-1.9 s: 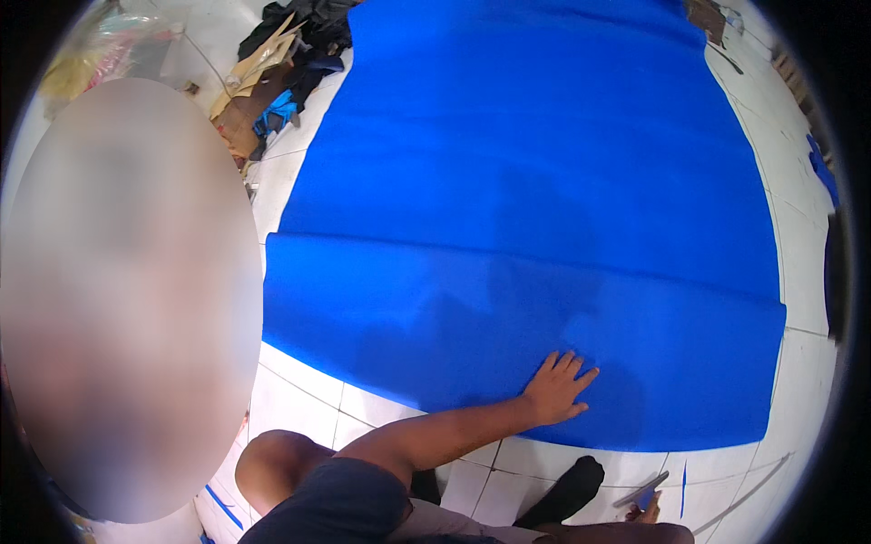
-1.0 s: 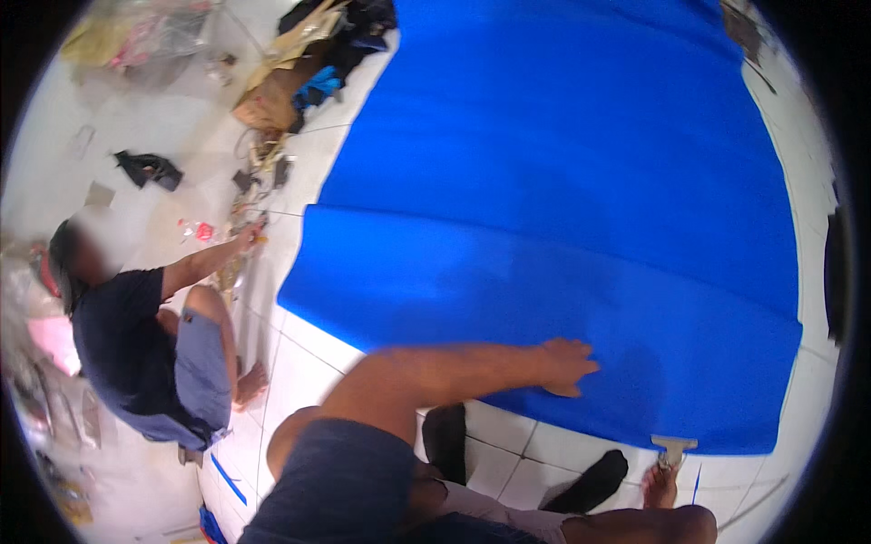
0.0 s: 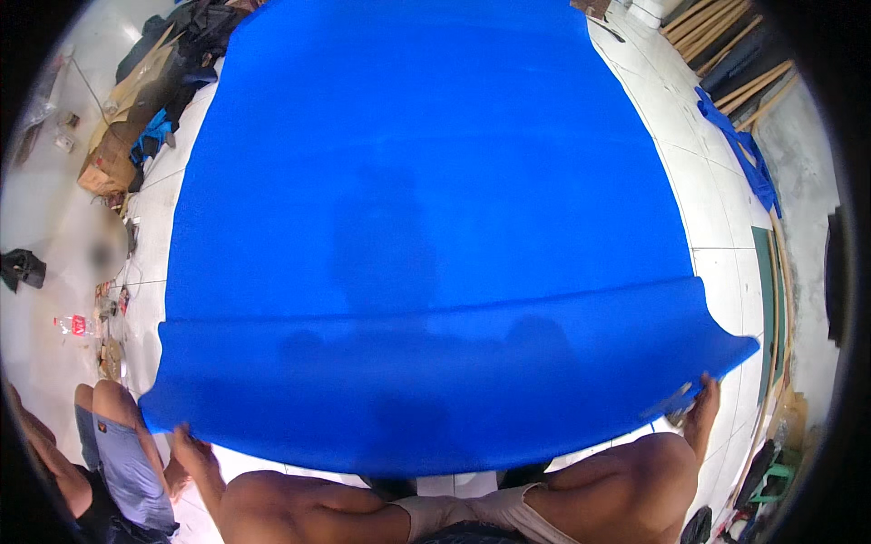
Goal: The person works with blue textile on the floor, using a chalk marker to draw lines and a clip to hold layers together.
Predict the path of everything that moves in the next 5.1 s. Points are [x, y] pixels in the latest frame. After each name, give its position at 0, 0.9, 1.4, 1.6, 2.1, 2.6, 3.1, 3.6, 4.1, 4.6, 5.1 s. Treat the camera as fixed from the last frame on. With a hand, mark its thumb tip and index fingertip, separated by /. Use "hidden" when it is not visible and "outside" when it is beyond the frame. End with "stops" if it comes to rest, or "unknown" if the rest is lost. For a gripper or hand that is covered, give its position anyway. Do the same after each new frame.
large blue fabric sheet: [429, 238] [431, 123] [386, 124] [377, 132] [364, 165] [334, 187] [324, 200] [356, 193] [470, 168] [563, 180] [572, 181]
metal bulldog clip: [674, 405] [590, 193] stops
left hand: [184, 410]/[185, 408] [334, 306]/[310, 281] [256, 302]/[250, 320] [257, 309]/[263, 311] [212, 363]/[218, 368] [184, 365]/[181, 368] [187, 362]/[191, 372] [190, 368]/[195, 375] [275, 386]/[265, 381] [350, 232]/[347, 215] [429, 219]/[429, 214]
right hand: [707, 371]/[705, 363] [550, 282]/[562, 252] [605, 288]/[598, 304] [624, 273]/[613, 274] [640, 322]/[645, 316] [553, 210]/[548, 181] [537, 197]/[530, 185] [567, 253]/[569, 237] [610, 350]/[601, 363] [681, 327]/[681, 338] [693, 331]/[690, 338]

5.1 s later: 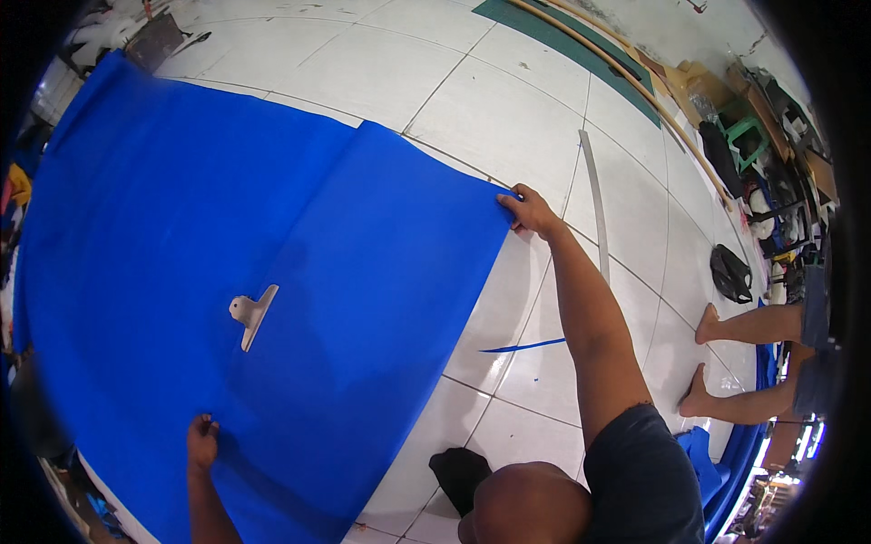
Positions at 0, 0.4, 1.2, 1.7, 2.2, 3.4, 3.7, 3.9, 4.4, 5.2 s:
large blue fabric sheet: [225, 279] [226, 279] [220, 282] [220, 282] [220, 282] [204, 427] [230, 472] [217, 460] [169, 388] [147, 359]
metal bulldog clip: [253, 314] [253, 314] [257, 335] [222, 325] [502, 396] [465, 352] [535, 353] [466, 252] [248, 284] [248, 284]
left hand: [214, 425]/[211, 420] [220, 433]/[215, 429] [242, 431]/[214, 422] [242, 434]/[214, 425] [229, 465]/[201, 447] outside outside outside [251, 536]/[226, 535] outside
right hand: [502, 198]/[509, 202] [508, 207]/[525, 210] [247, 330]/[247, 302] [217, 302]/[238, 290] [515, 390]/[508, 392] [473, 323]/[475, 326] [543, 315]/[532, 304] [442, 247]/[438, 235] [323, 414]/[289, 386] [339, 305]/[348, 313]

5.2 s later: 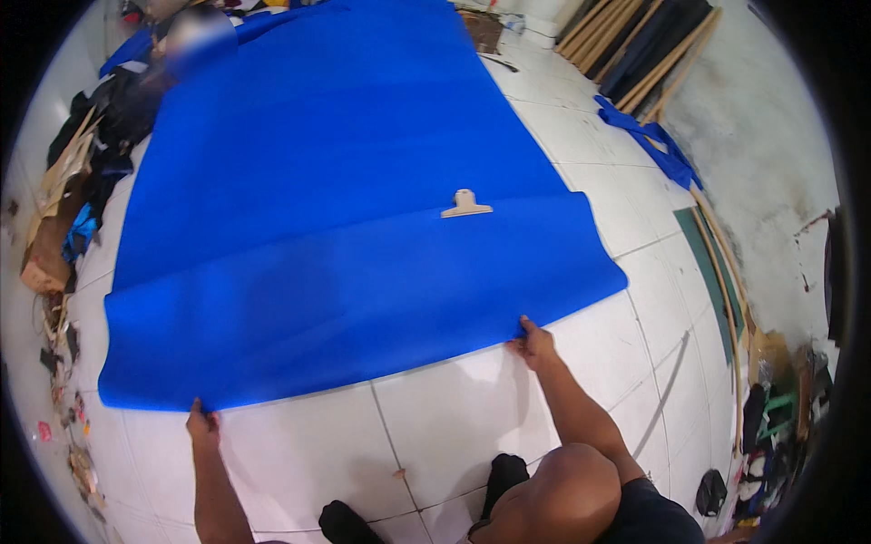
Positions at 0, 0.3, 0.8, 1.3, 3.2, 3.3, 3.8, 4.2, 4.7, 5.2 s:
large blue fabric sheet: [333, 211] [304, 240] [284, 267] [259, 303] [507, 231] [508, 235] [538, 238] [529, 232] [529, 232] [505, 243]
metal bulldog clip: [465, 205] [465, 205] [465, 205] [465, 205] [465, 205] [465, 205] [465, 205] [526, 287] [633, 271] [630, 426]
left hand: [203, 393]/[211, 399] [233, 454]/[237, 451] [165, 468]/[166, 472] [153, 468]/[161, 475] [374, 312]/[367, 298] [377, 311]/[370, 298] [392, 330]/[383, 304] [400, 333]/[384, 306] [402, 330]/[383, 303] [433, 311]/[422, 293]
right hand: [533, 318]/[524, 329] [571, 355]/[564, 359] [556, 305]/[556, 276] [478, 259]/[470, 251] [641, 336]/[645, 341] [641, 336]/[645, 340] [643, 322]/[655, 321] [486, 284]/[494, 270] [599, 266]/[590, 280] [611, 409]/[612, 420]

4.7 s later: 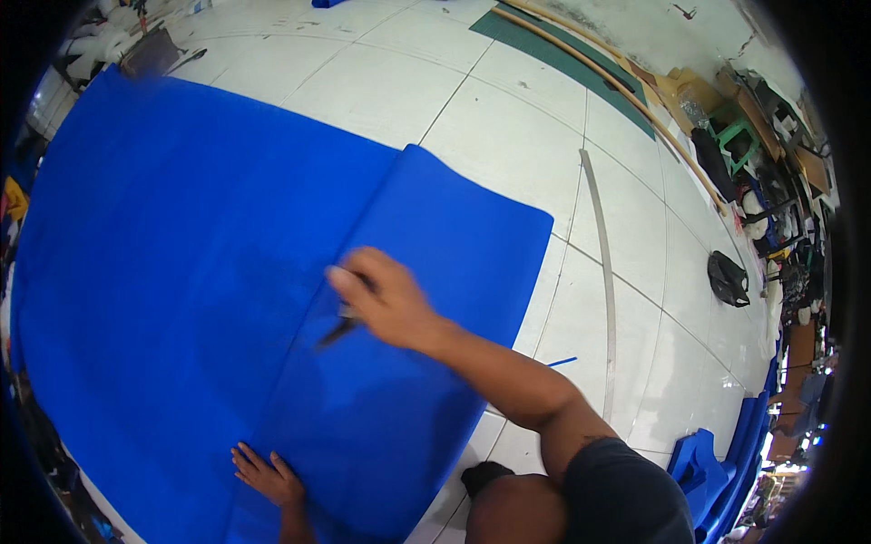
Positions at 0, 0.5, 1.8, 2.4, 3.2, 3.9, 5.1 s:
large blue fabric sheet: [245, 292] [267, 283] [290, 274] [297, 302] [267, 357] [267, 357] [268, 403]
metal bulldog clip: [343, 324] [557, 380] [557, 375] [557, 375] [557, 375] [512, 412] [523, 417]
left hand: [271, 452]/[239, 444] [268, 424]/[249, 415] [405, 153]/[394, 162] [409, 156]/[391, 144] [327, 518]/[299, 503] outside outside
right hand: [336, 278]/[351, 291] [537, 340]/[549, 341] [537, 225]/[546, 229] [535, 226]/[544, 230] [564, 383]/[556, 349] [536, 402]/[530, 406] [543, 346]/[545, 345]

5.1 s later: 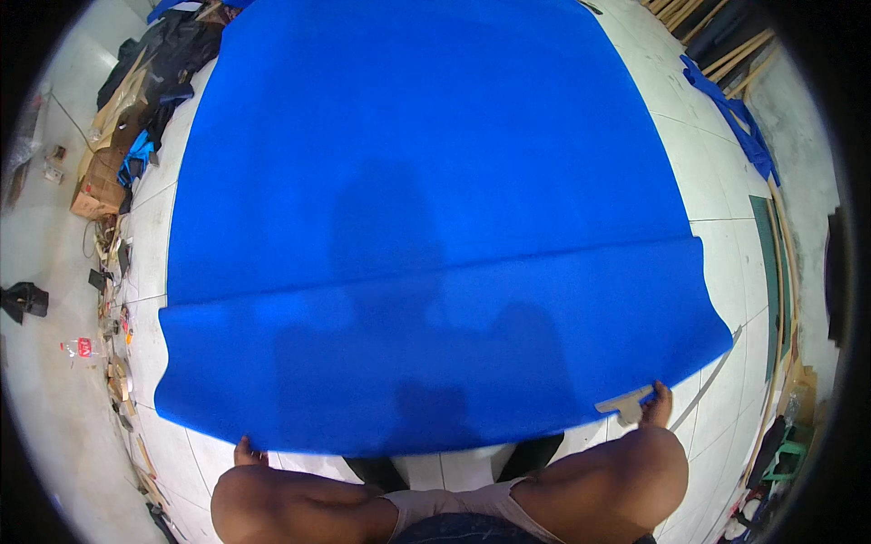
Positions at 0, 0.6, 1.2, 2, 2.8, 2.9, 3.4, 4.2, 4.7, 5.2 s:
large blue fabric sheet: [422, 231] [421, 140] [424, 123] [378, 164] [401, 207] [402, 212] [406, 215] [512, 164] [524, 169] [524, 168]
metal bulldog clip: [626, 404] [602, 199] [602, 199] [602, 199] [602, 199] [602, 199] [602, 199] [602, 199] [602, 199] [586, 219]
left hand: [239, 430]/[244, 426] [258, 263]/[240, 255] [293, 300]/[268, 290] [234, 381]/[239, 378] [191, 384]/[201, 392] [195, 387]/[205, 396] [188, 398]/[193, 398] [303, 379]/[283, 365] [341, 362]/[319, 340] [337, 359]/[315, 336]
right hand: [658, 383]/[657, 385] [617, 231]/[636, 204] [564, 267]/[584, 247] [642, 309]/[634, 313] [562, 209]/[559, 192] [560, 208]/[558, 194] [549, 243]/[545, 210] [529, 369]/[545, 335] [697, 317]/[707, 325] [568, 197]/[580, 191]

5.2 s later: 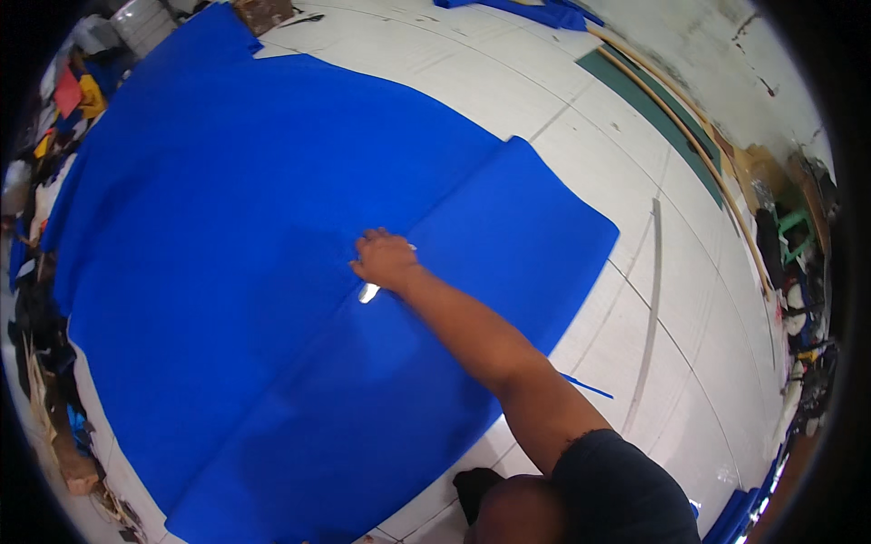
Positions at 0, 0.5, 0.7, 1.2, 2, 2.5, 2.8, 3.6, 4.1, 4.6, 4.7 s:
large blue fabric sheet: [306, 258] [306, 258] [306, 258] [306, 258] [238, 330] [212, 327] [206, 301] [196, 292] [220, 341] [218, 386] [220, 382]
metal bulldog clip: [378, 279] [372, 333] [508, 409] [510, 428] [497, 422] [394, 313] [208, 349] stops
left hand: [294, 518]/[267, 511] [305, 542]/[285, 538] [307, 538]/[280, 537] outside outside outside [255, 507]/[228, 502] [226, 517]/[234, 516] outside outside outside
right hand: [349, 270]/[362, 248] [405, 287]/[420, 288] [523, 368]/[539, 371] [546, 417]/[539, 425] [554, 336]/[556, 335] [485, 193]/[523, 163] [376, 393]/[361, 356] [432, 299]/[437, 315] [528, 287]/[520, 285] [342, 303]/[308, 289] [323, 308]/[297, 296]

